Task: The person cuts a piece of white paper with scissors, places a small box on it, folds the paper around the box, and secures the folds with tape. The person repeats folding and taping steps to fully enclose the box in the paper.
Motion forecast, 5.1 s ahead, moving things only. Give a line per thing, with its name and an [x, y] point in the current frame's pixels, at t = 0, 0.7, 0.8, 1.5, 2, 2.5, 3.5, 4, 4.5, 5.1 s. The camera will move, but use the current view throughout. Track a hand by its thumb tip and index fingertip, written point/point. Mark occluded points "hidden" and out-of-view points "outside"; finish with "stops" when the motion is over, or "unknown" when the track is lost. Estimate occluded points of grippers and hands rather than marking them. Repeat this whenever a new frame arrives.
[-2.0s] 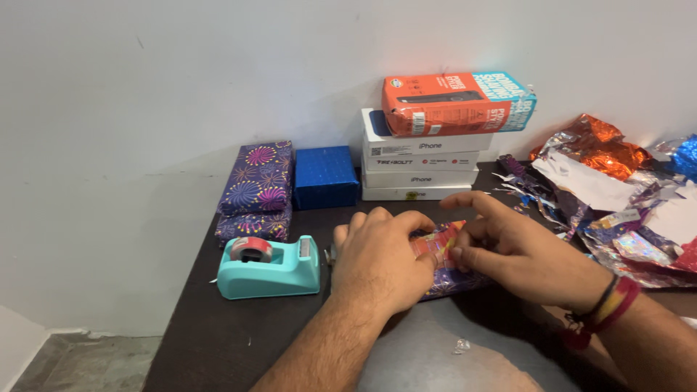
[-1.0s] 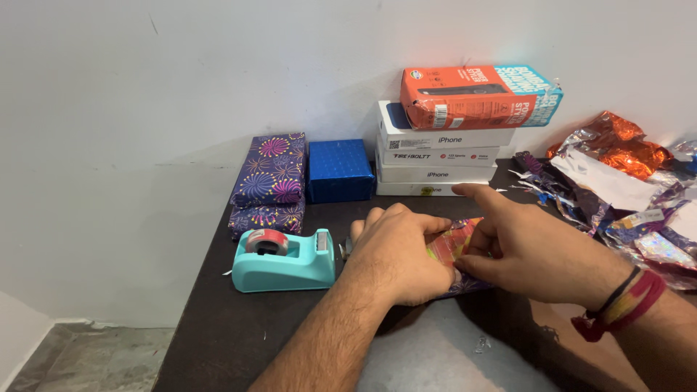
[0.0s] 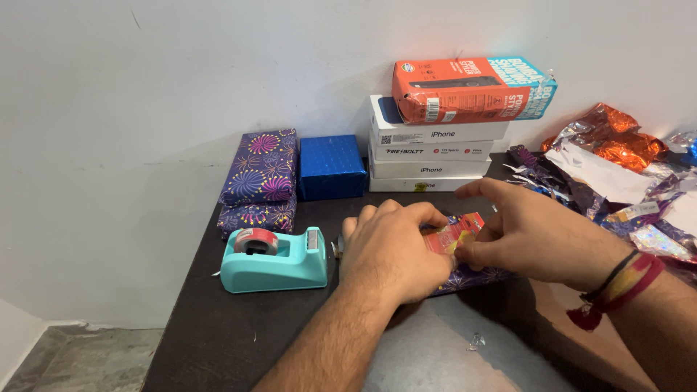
box partly wrapped in purple fireworks paper: [441, 253] [447, 254] [449, 253] [440, 259] [435, 253] [422, 263] stops
left hand: [444, 266]/[438, 229] [451, 264]/[438, 230] [455, 261]/[438, 230] [424, 238]/[436, 212] [449, 307]/[435, 209] [447, 253]/[433, 193] [253, 208]/[254, 218] [274, 224]/[275, 233] [279, 222]/[268, 239] [280, 220]/[268, 240]
right hand: [457, 256]/[463, 203] [467, 255]/[473, 199] [463, 251]/[459, 194] [484, 259]/[471, 199] [512, 294]/[477, 231] [515, 223]/[497, 210] [485, 217]/[490, 218] [502, 206]/[481, 191] [298, 247]/[297, 241] [302, 234]/[325, 246]

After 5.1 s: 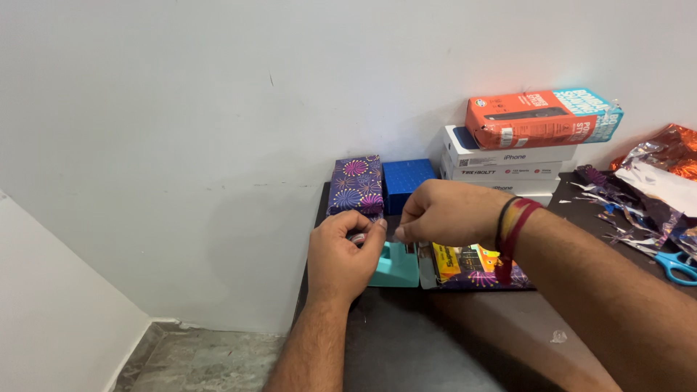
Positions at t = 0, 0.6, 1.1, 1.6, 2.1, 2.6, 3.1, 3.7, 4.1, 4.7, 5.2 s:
box partly wrapped in purple fireworks paper: [477, 265] [477, 265] [477, 265] [477, 265] [518, 255] [540, 256] [540, 256] [540, 256] [540, 256] [518, 252] [518, 252]
piece of clear tape: [390, 234] [415, 242] [465, 226] [567, 243] [574, 243] [575, 236] [569, 235] [561, 229] [562, 230] [561, 250] [560, 250]
left hand: [381, 222]/[370, 238] [407, 238]/[373, 245] [409, 239]/[383, 229] [462, 238]/[457, 234] [549, 263]/[550, 221] [574, 239]/[564, 240] [563, 230]/[559, 235] [559, 224]/[553, 231] [566, 226]/[556, 234] [557, 260]/[538, 264] [557, 254]/[541, 260]
right hand: [397, 233]/[414, 244] [418, 240]/[424, 251] [476, 223]/[476, 232] [585, 241]/[574, 246] [593, 240]/[587, 254] [586, 236]/[572, 248] [587, 245]/[564, 240] [581, 229]/[565, 241] [574, 229]/[572, 247] [564, 251]/[580, 272] [567, 242]/[567, 258]

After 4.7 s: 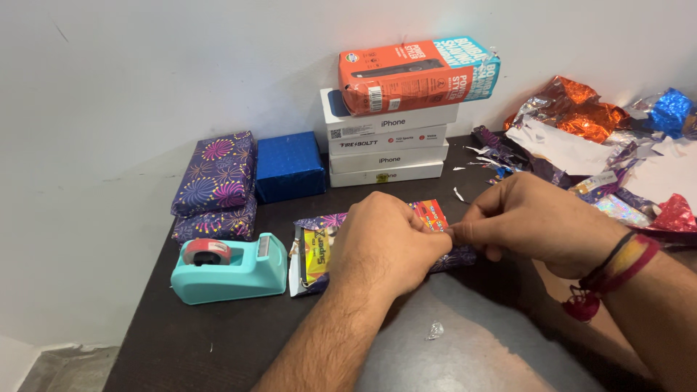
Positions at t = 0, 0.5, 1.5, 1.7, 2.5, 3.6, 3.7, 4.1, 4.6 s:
box partly wrapped in purple fireworks paper: [387, 246] [386, 245] [385, 247] [387, 245] [401, 244] [454, 185] [491, 206] [484, 244] [481, 148]
left hand: [439, 246]/[422, 253] [439, 239]/[426, 246] [427, 244]/[408, 237] [434, 242]/[408, 234] [420, 296]/[391, 197] [482, 226]/[398, 160] [476, 212]/[423, 162] [435, 194]/[442, 184] [432, 188]/[429, 134]
right hand: [453, 232]/[472, 253] [454, 222]/[459, 238] [458, 236]/[473, 232] [447, 230]/[472, 233] [454, 241]/[466, 245] [490, 162]/[471, 151] [507, 156]/[483, 138] [483, 178]/[456, 153] [469, 198]/[462, 175]

